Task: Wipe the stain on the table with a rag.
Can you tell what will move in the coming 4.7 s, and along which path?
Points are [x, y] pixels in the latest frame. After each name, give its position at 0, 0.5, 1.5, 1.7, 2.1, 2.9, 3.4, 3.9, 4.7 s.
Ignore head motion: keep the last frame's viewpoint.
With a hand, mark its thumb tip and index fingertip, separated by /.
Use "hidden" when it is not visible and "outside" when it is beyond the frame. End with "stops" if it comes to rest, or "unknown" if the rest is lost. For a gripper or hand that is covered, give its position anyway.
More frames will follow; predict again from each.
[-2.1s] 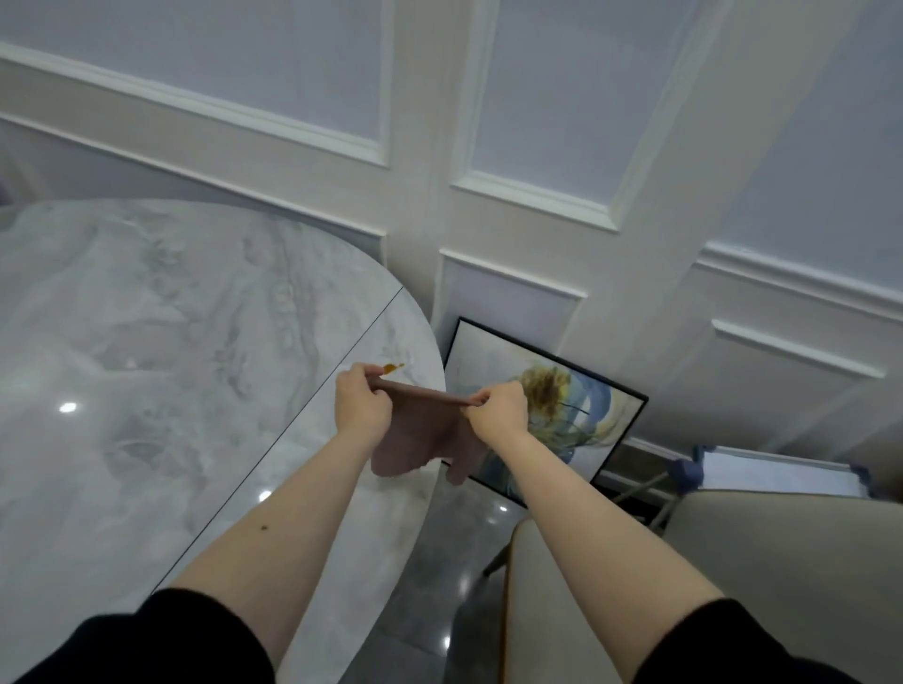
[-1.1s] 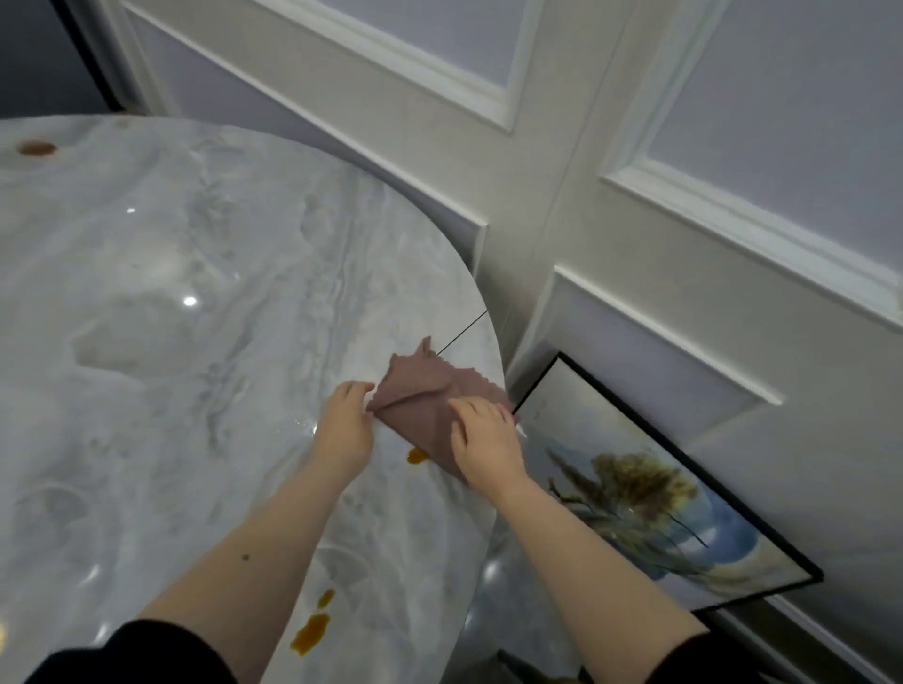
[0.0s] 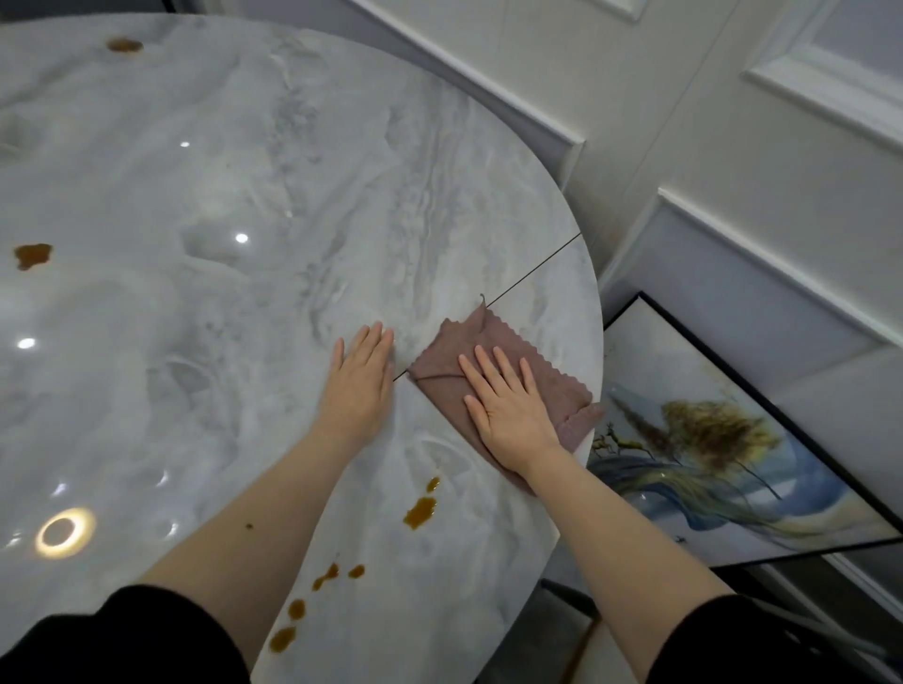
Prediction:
dusty pink rag: [498, 395] [482, 411] [431, 425] [422, 467] [396, 513] [379, 518] [348, 564] [274, 656] outside
left hand: [389, 362]/[385, 327] [319, 370]/[311, 334] [294, 416]/[305, 381] [266, 472]/[275, 418] [241, 504]/[260, 438] [123, 571]/[133, 514] outside/[18, 670] outside outside
right hand: [470, 393]/[465, 353] [446, 390]/[473, 355] [398, 436]/[387, 394] [385, 472]/[385, 422] [387, 478]/[378, 448] [343, 507]/[354, 448] [311, 560]/[330, 485] [261, 596]/[275, 537] outside/[111, 628]

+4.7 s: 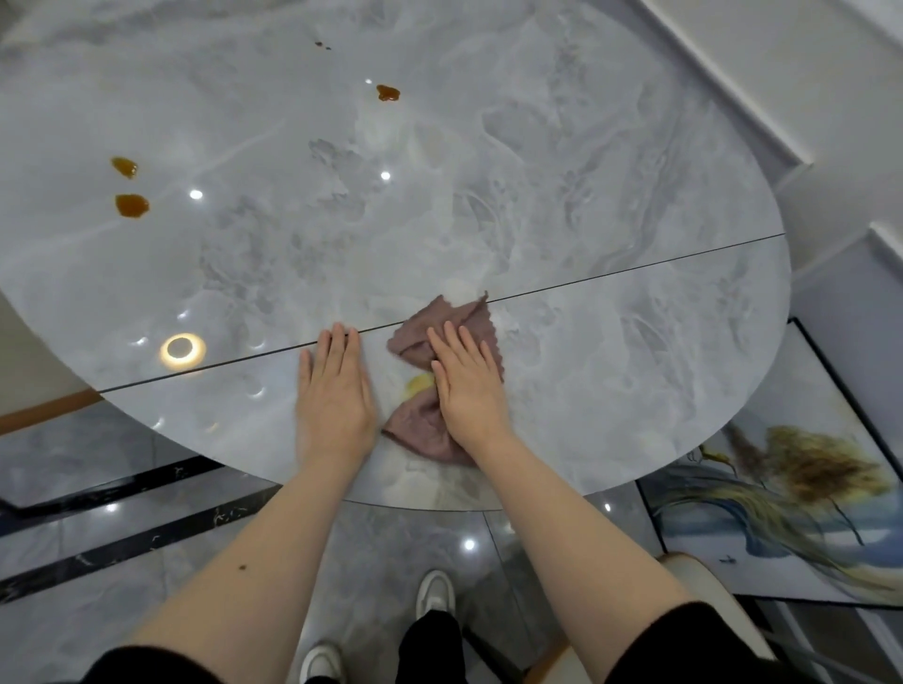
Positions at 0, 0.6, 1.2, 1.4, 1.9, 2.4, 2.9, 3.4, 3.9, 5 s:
dusty pink rag: [447, 381] [476, 422] [433, 365] [436, 415] [463, 419] [441, 382] [500, 427] [533, 404] [525, 359] [291, 394]
left hand: [355, 368]/[345, 327] [357, 366]/[348, 332] [355, 365]/[349, 333] [354, 366]/[347, 333] [355, 365]/[349, 335] [357, 365]/[350, 335] [358, 368]/[349, 334] [360, 367]/[349, 333] [365, 371]/[351, 333] [125, 308]/[88, 279]
right hand: [438, 358]/[431, 328] [445, 409]/[470, 362] [407, 349]/[408, 317] [407, 406]/[397, 381] [462, 359]/[455, 361] [413, 358]/[414, 324] [482, 393]/[498, 360] [515, 374]/[539, 341] [503, 331]/[517, 301] [242, 397]/[218, 364]

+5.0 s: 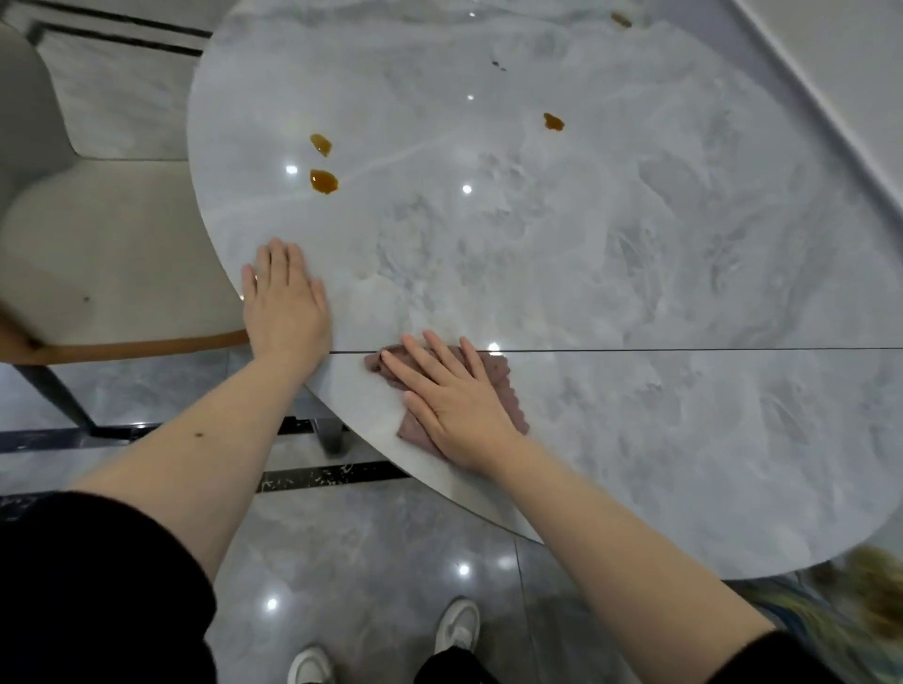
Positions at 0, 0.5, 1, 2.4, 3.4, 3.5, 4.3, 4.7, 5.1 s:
dusty pink rag: [451, 398] [391, 273] [345, 226] [347, 131] [353, 86] [320, 84] [301, 74] [286, 131] [323, 133]
left hand: [311, 277]/[284, 243] [298, 271]/[274, 242] [250, 166]/[247, 151] [254, 66]/[253, 51] [251, 58]/[253, 50] [252, 58]/[253, 51] [244, 42]/[248, 36] [241, 54]/[246, 45] [224, 46]/[229, 37]
right hand: [409, 389]/[388, 352] [350, 255]/[340, 222] [332, 209]/[325, 193] [327, 124]/[336, 108] [329, 78]/[341, 60] [295, 77]/[305, 62] [279, 64]/[283, 52] [272, 116]/[267, 121] [329, 107]/[352, 90]

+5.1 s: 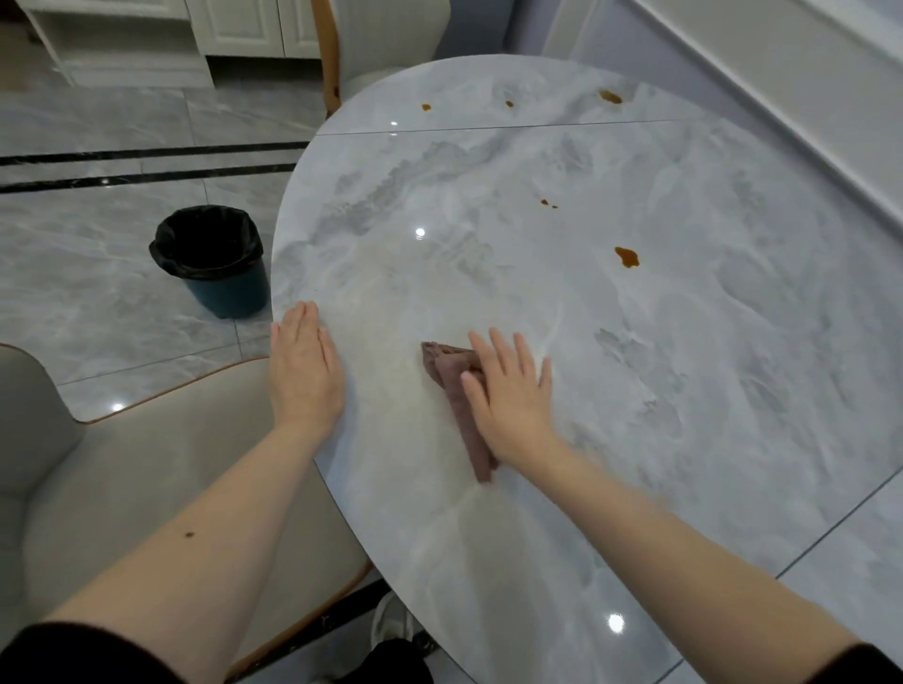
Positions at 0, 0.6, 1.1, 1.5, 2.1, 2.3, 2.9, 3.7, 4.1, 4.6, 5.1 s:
dusty pink rag: [463, 399] [406, 272] [388, 379] [417, 352] [397, 404] [430, 455] [397, 416] [357, 325] [359, 447] [477, 517] [404, 502]
left hand: [315, 327]/[304, 302] [311, 320]/[296, 297] [297, 318]/[290, 296] [303, 312]/[294, 291] [299, 318]/[291, 299] [322, 347]/[310, 323] [297, 349]/[284, 324] [286, 352]/[268, 323] [294, 415]/[303, 377] [313, 466]/[323, 446] [353, 411]/[355, 412]
right hand: [467, 373]/[474, 334] [383, 266]/[384, 234] [361, 393]/[343, 358] [399, 360]/[383, 329] [372, 421]/[353, 383] [415, 477]/[391, 435] [372, 426]/[359, 383] [332, 327]/[321, 291] [335, 457]/[323, 415] [461, 513]/[443, 473] [406, 458]/[381, 460]

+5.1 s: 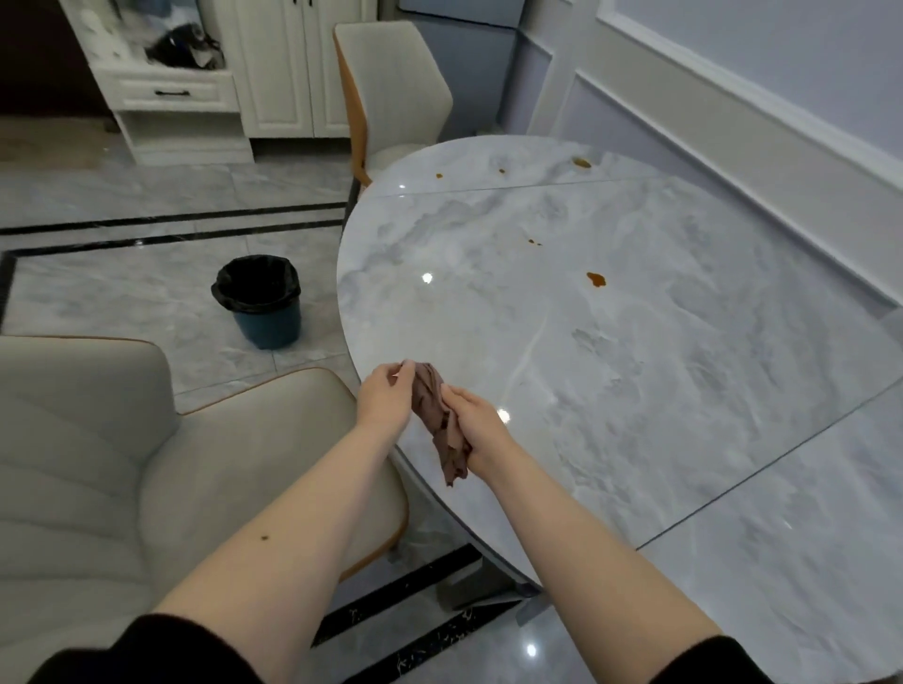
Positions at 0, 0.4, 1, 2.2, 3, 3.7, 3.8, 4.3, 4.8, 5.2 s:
dusty pink rag: [440, 420] [259, 394] outside [12, 90] [334, 137] [478, 222] [501, 235] [559, 282] [588, 271] [542, 238]
left hand: [408, 360]/[406, 368] [220, 331]/[213, 333] outside [1, 42]/outside [350, 107]/[356, 115] [482, 192]/[493, 191] [489, 211]/[507, 195] [504, 246]/[530, 212] [507, 244]/[532, 209] [506, 241]/[525, 203]
right hand: [442, 388]/[425, 393] [246, 358]/[227, 362] outside [10, 55]/[16, 76] [343, 108]/[341, 118] [496, 212]/[501, 217] [521, 225]/[525, 232] [558, 277]/[585, 285] [586, 268]/[607, 261] [532, 238]/[549, 236]

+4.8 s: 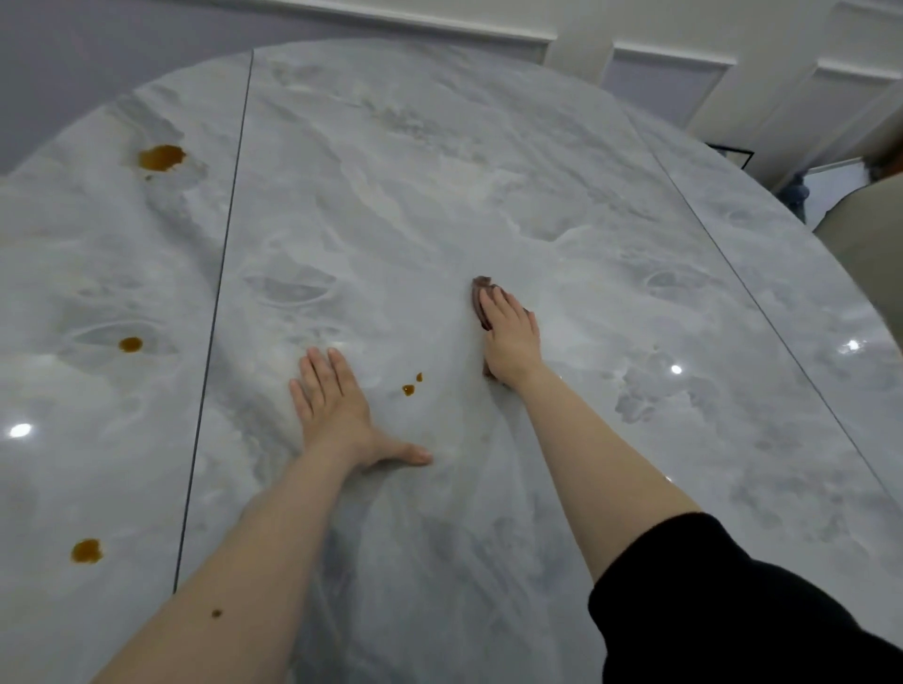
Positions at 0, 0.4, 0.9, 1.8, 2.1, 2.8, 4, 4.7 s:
dusty pink rag: [492, 324] [425, 371] [373, 486] [365, 423] [395, 532] [272, 609] [95, 522] [158, 312]
left hand: [436, 456]/[326, 347] [437, 457]/[318, 361] [390, 560]/[276, 439] [380, 569]/[278, 430] [384, 586]/[289, 455] [123, 652]/[40, 580] outside outside
right hand: [494, 326]/[486, 287] [432, 397]/[407, 349] [393, 512]/[359, 470] [362, 430]/[358, 385] [401, 547]/[385, 485] [274, 616]/[275, 544] [90, 518]/[92, 458] [139, 324]/[153, 280]

